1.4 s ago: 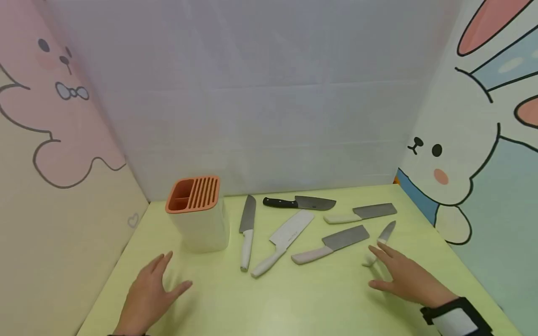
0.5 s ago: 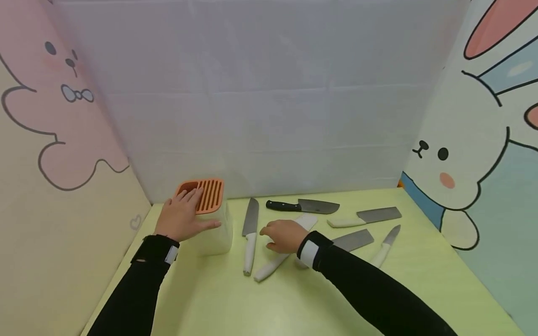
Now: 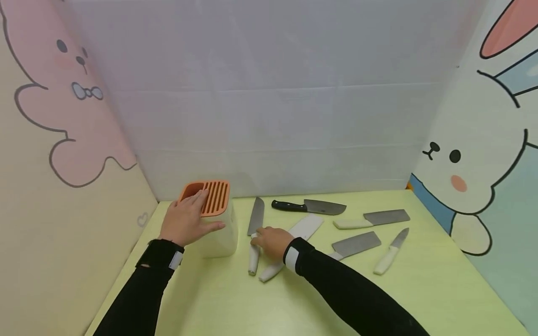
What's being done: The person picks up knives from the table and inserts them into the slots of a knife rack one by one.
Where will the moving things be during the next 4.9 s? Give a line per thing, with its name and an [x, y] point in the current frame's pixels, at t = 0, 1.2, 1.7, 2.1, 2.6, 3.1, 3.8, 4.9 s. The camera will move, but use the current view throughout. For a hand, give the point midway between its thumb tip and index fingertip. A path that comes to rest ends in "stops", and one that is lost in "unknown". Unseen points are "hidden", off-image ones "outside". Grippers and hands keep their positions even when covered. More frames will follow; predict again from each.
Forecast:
white-handled santoku knife: [256, 233] [258, 233] [263, 236] [271, 232] [286, 220] [294, 212] [279, 231] [187, 184]
left hand: [214, 208] [214, 208] [213, 208] [212, 208] [250, 233] [282, 236] [279, 234] [186, 183]
right hand: [258, 246] [254, 241] [263, 240] [271, 235] [283, 219] [291, 203] [278, 205] [309, 276]

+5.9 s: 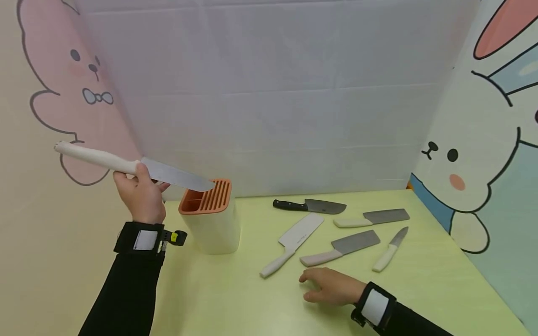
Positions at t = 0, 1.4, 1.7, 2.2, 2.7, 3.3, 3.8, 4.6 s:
white-handled santoku knife: [140, 169] [180, 156] [188, 158] [202, 170] [204, 177] [206, 180] [212, 182] [213, 181]
left hand: [133, 162] [180, 151] [188, 153] [204, 169] [207, 180] [209, 184] [214, 188] [216, 184]

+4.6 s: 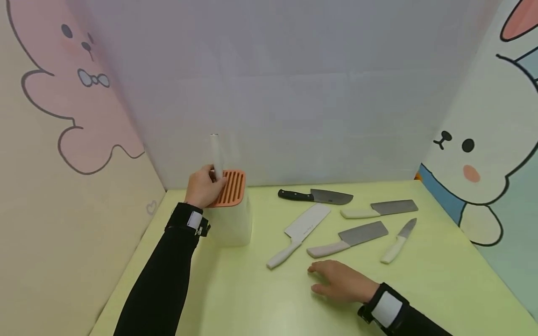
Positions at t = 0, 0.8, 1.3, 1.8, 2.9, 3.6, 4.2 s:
white-handled wide cleaver: [298, 236] [298, 236] [298, 236] [296, 235] [295, 232] [291, 223] [309, 188]
left hand: [221, 174] [207, 165] [229, 202] stops
right hand: [309, 280] [308, 218] [297, 223] [289, 247] [288, 244] [285, 230] [306, 179]

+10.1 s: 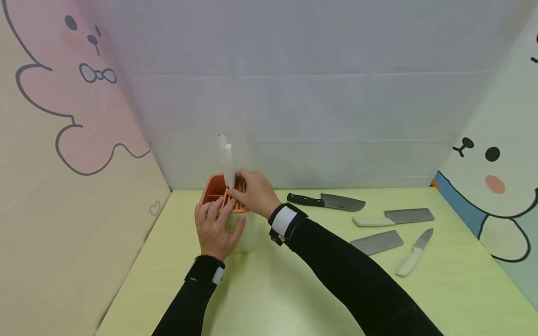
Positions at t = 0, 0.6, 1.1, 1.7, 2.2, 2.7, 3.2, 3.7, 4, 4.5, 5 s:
pale pink-handled rectangular knife: [360, 247] [360, 247] [360, 247] [360, 247] [360, 247] [360, 249] [358, 248] [354, 249] [352, 250] [348, 239] [341, 206]
left hand: [237, 208] [237, 207] [237, 208] [236, 207] [237, 207] [235, 210] [242, 217] stops
right hand: [229, 186] [231, 185] [230, 185] [229, 187] [290, 202] [355, 251] [353, 252] [353, 254] [349, 250] [345, 240] [335, 207]

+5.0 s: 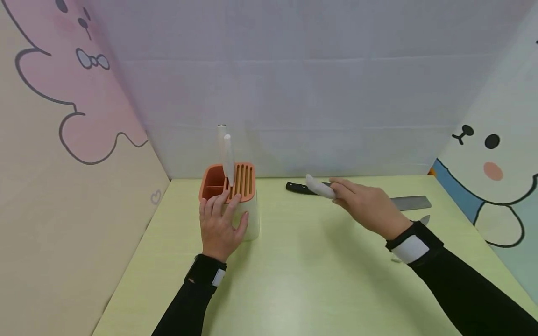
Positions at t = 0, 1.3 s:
pale pink-handled rectangular knife: [338, 195] [327, 140]
right hand: [332, 196] [327, 136]

